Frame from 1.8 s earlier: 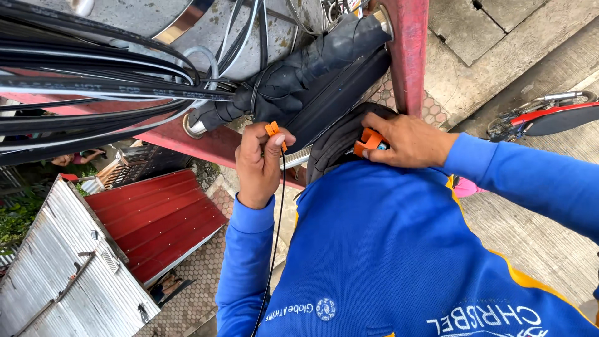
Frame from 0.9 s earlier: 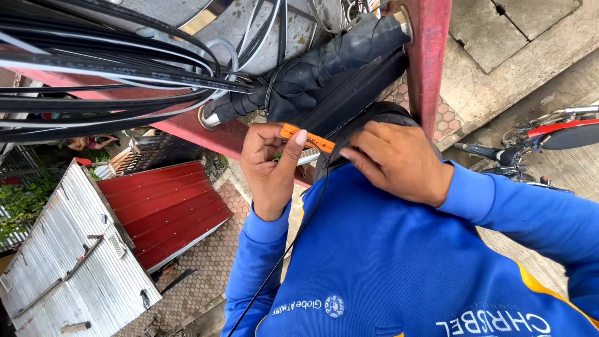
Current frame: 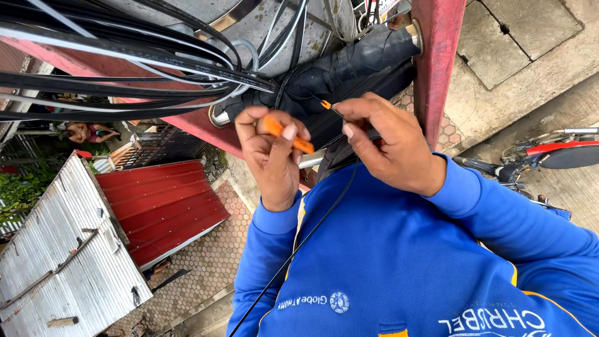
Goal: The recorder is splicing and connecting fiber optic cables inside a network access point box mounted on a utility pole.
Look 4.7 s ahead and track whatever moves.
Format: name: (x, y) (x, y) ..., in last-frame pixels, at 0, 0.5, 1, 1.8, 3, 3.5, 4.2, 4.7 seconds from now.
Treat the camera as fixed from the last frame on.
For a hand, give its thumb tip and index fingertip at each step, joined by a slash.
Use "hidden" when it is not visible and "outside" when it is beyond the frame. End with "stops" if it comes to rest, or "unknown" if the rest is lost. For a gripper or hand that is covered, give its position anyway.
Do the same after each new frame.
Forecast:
orange fiber holder guide: (288, 136) (322, 142) (326, 139) (321, 142) (348, 154) (344, 132) (350, 136) (354, 141)
black fiber drop cable: (323, 217) (356, 217) (357, 220) (362, 219) (387, 221) (362, 211) (340, 204) (341, 203)
left hand: (290, 125)/(271, 119) (348, 127)/(353, 112) (355, 132)/(355, 127) (355, 133)/(349, 126) (357, 133)/(366, 120) (364, 106)/(367, 101) (385, 134)/(378, 124) (387, 141)/(380, 134)
right hand: (343, 131)/(343, 115) (373, 129)/(371, 134) (361, 142)/(369, 143) (371, 146)/(377, 140) (399, 122)/(406, 117) (397, 108)/(397, 101) (400, 130)/(394, 130) (399, 143)/(397, 141)

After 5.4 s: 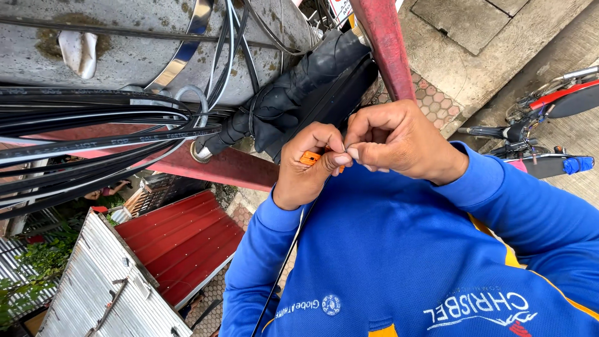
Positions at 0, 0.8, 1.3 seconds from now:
right hand: (351, 152)/(353, 153) (352, 157)/(350, 157) (346, 159)/(344, 160)

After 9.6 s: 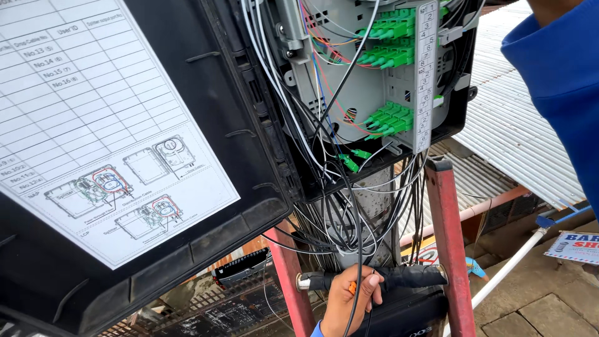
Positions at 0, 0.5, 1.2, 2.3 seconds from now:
black fiber drop cable: (369, 316) (368, 323) outside (364, 336)

